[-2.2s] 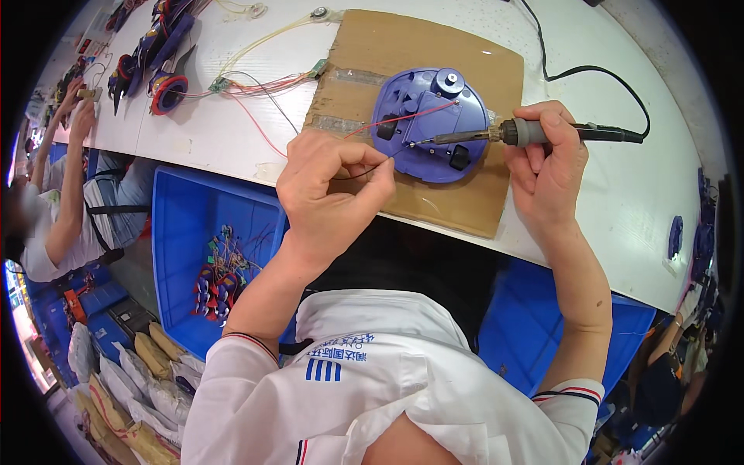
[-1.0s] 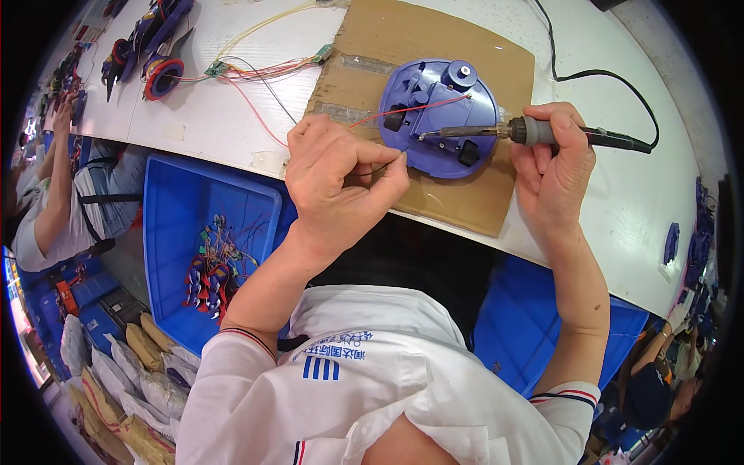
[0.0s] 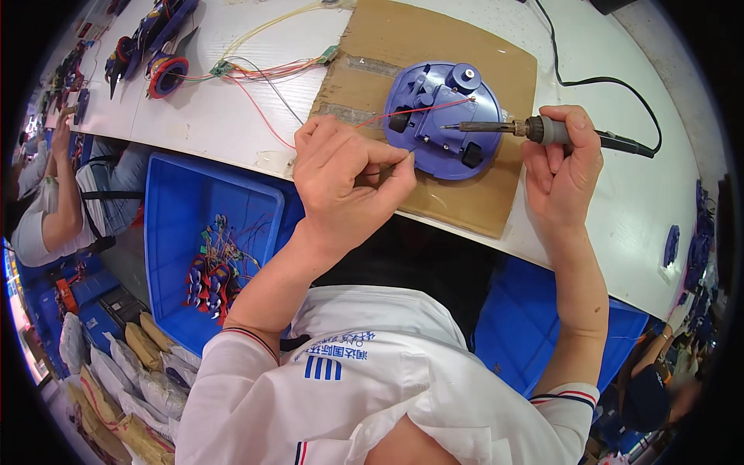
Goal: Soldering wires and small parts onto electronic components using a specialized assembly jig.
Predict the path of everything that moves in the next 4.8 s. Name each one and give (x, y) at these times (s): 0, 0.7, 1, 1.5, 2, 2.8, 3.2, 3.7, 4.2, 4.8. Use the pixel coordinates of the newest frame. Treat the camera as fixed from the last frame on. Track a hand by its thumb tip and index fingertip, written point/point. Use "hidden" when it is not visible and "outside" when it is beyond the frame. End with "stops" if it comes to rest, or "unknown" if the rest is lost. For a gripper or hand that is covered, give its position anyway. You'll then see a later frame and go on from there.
soldering iron with grey grip: (549, 130) (603, 126) (598, 120) (592, 118) (591, 119) (570, 76) (513, 48) (557, 76) (586, 90) (596, 82)
purple wheeled toy base: (444, 121) (466, 121) (368, 53) (331, 53) (316, 43) (207, 12) (207, 12) (207, 12) (207, 12) hidden
purple wheeled toy base: (672, 246) (672, 246) (672, 246) (672, 246) (672, 246) (672, 246) (672, 246) (642, 260) (446, 137) (440, 125)
red and purple toy head with wire harness: (169, 74) (169, 74) (169, 74) (168, 70) (310, 13) hidden hidden hidden outside hidden
left hand: (395, 159)/(395, 167) (473, 161)/(473, 79) (333, 55)/(329, 30) (198, 54)/(163, 52) (325, 61)/(283, 5) (654, 244)/(681, 231) (639, 266)/(660, 242) (630, 273)/(645, 239) (413, 188)/(470, 74) (377, 129)/(346, 47)
right hand: (573, 113)/(542, 108) (619, 121)/(605, 104) (618, 120)/(602, 104) (610, 114)/(595, 102) (601, 112)/(589, 104) (565, 68)/(548, 76) (503, 54)/(487, 59) (570, 69)/(555, 72) (597, 83)/(587, 78) (602, 83)/(600, 89)

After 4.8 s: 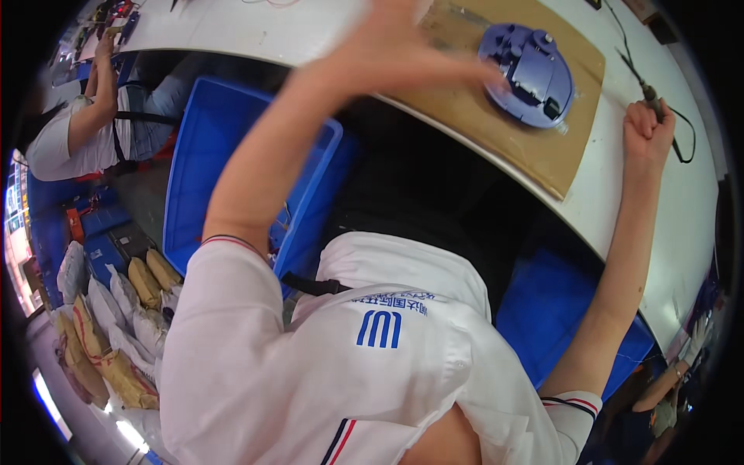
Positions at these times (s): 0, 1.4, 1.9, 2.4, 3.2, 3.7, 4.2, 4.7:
soldering iron with grey grip: (651, 96) hidden hidden (662, 102) (665, 108) (662, 110) (660, 113) (664, 116)
left hand: (462, 72)/outside (258, 192)/(244, 192) (258, 209)/(237, 217) (237, 208)/(222, 222) (247, 226)/(223, 236) (255, 219)/(236, 218) (226, 230)/(215, 244) (244, 219)/(248, 226)

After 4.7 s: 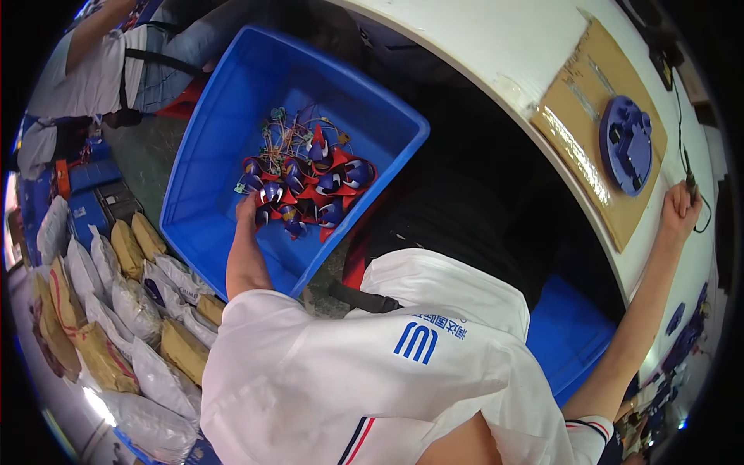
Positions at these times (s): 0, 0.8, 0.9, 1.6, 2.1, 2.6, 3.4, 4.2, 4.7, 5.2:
soldering iron with grey grip: (692, 186) (679, 180) (679, 173) (678, 181) (679, 184) (680, 187) (682, 192) (665, 192) hidden hidden
red and purple toy head with wire harness: (251, 186) (254, 158) (228, 160) hidden hidden outside stops
left hand: (254, 191)/(255, 199) (270, 153)/(247, 167) (235, 156)/(224, 165) unknown
right hand: (693, 186)/(691, 187) (688, 185)/(682, 173) (686, 177)/(680, 165) (686, 184)/(683, 174) unknown

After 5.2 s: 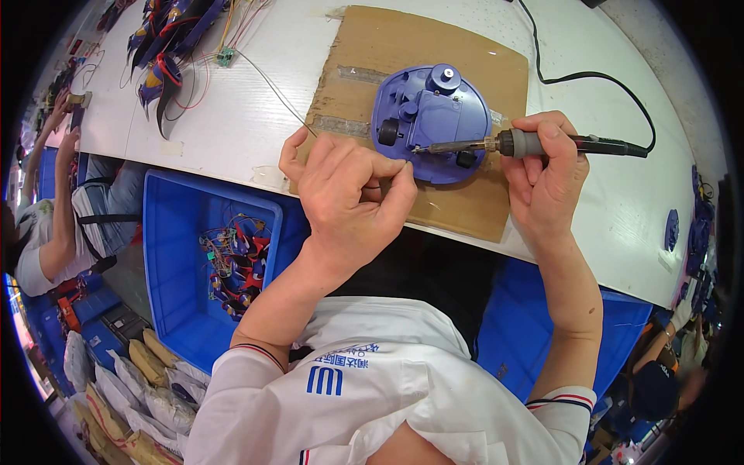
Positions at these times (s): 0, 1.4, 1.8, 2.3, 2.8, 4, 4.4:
soldering iron with grey grip: hidden (544, 141) (549, 133) (567, 118) (568, 113) hidden (549, 116)
left hand: (394, 166)/(393, 189) (389, 169)/(390, 170) outside outside (518, 81)/(506, 121) (430, 117)/(431, 113) (428, 117)/(427, 121)

